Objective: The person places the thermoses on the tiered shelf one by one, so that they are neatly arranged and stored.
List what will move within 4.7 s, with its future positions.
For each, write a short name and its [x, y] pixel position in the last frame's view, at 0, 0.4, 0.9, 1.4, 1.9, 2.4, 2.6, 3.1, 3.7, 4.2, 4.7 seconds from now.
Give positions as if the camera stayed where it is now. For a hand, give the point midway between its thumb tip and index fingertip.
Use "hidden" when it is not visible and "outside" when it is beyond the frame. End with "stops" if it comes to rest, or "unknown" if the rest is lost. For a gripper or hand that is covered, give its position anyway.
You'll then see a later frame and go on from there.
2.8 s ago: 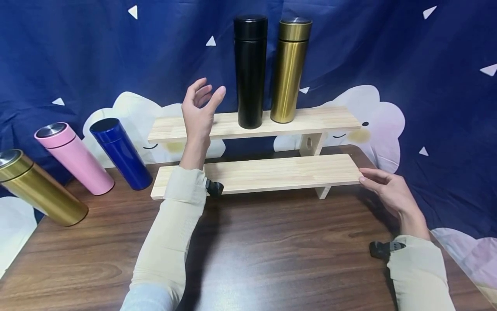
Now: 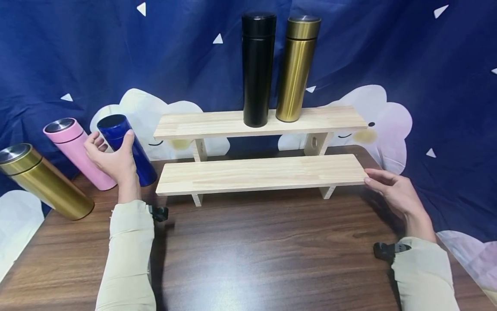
blue thermos: [129, 151] [129, 151] [129, 152] [129, 151] [130, 152] [131, 151] [132, 148] [137, 142] [139, 132] [144, 123] [151, 115]
left hand: [122, 131] [123, 127] [123, 127] [124, 128] [125, 128] [133, 125] [137, 123] [148, 118] [156, 108] [164, 98] [175, 91]

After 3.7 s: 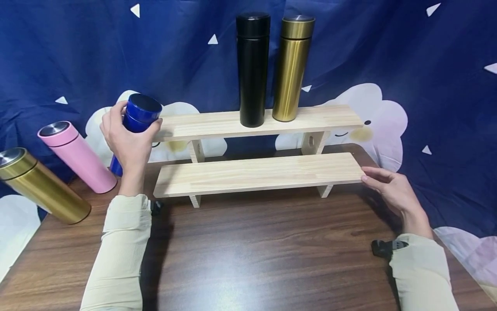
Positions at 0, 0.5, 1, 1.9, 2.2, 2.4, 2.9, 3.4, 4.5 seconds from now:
blue thermos: [134, 134] [139, 125] [145, 117] [159, 102] [166, 93] [170, 88] [183, 74] [192, 72] [205, 78]
left hand: [151, 110] [160, 100] [170, 93] [190, 78] [194, 69] [198, 63] [201, 51] [200, 39] [203, 38]

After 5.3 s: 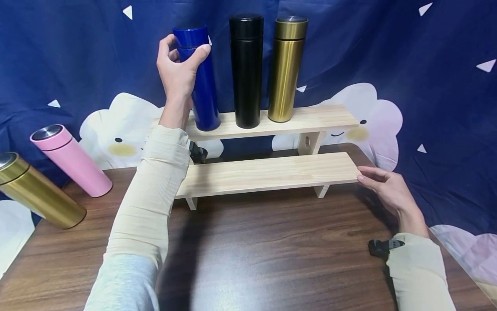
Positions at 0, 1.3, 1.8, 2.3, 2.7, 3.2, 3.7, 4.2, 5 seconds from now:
left hand: [199, 40] [198, 49] [190, 57] [182, 73] [173, 81] [158, 93] [141, 106] [119, 119] [74, 140]

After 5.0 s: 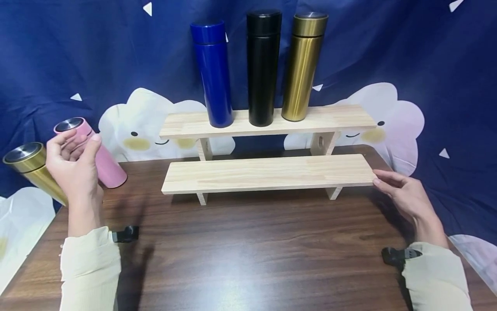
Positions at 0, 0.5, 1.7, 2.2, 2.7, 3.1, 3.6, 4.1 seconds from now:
gold thermos: [50, 179] [50, 179] [50, 179] [50, 179] [61, 179] [65, 180] [75, 173] [90, 167]
left hand: [94, 133] [71, 149] [49, 171] [52, 171] [51, 169] [59, 164] [75, 155] [93, 150]

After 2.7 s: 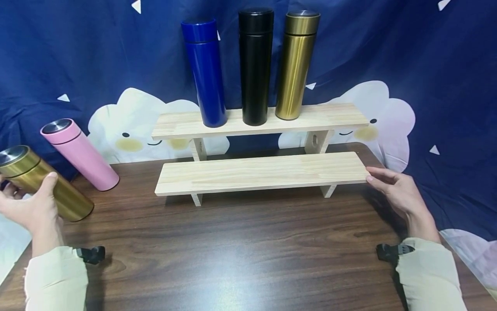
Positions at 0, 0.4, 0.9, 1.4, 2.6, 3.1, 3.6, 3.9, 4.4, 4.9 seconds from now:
gold thermos: [47, 183] [51, 184] [62, 176] [77, 169] [113, 159] [129, 157] [141, 155] [148, 154] [157, 150] [172, 147]
left hand: [38, 172] [47, 167] [63, 158] [83, 152] [128, 148] [144, 147] [159, 145] [165, 144] [176, 140] [192, 139]

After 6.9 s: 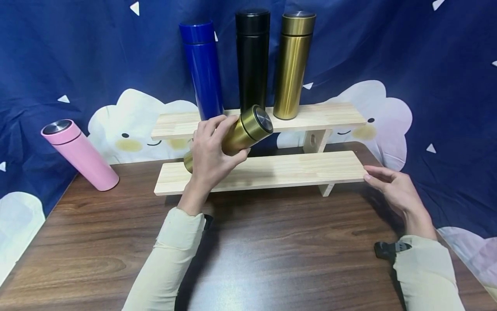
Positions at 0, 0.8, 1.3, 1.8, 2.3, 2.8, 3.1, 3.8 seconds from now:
gold thermos: [229, 139] [252, 131] [262, 131] [273, 131] [279, 131] stops
left hand: [249, 133] [266, 121] [270, 114] [279, 112] [285, 114] [285, 114] [285, 114] [264, 116]

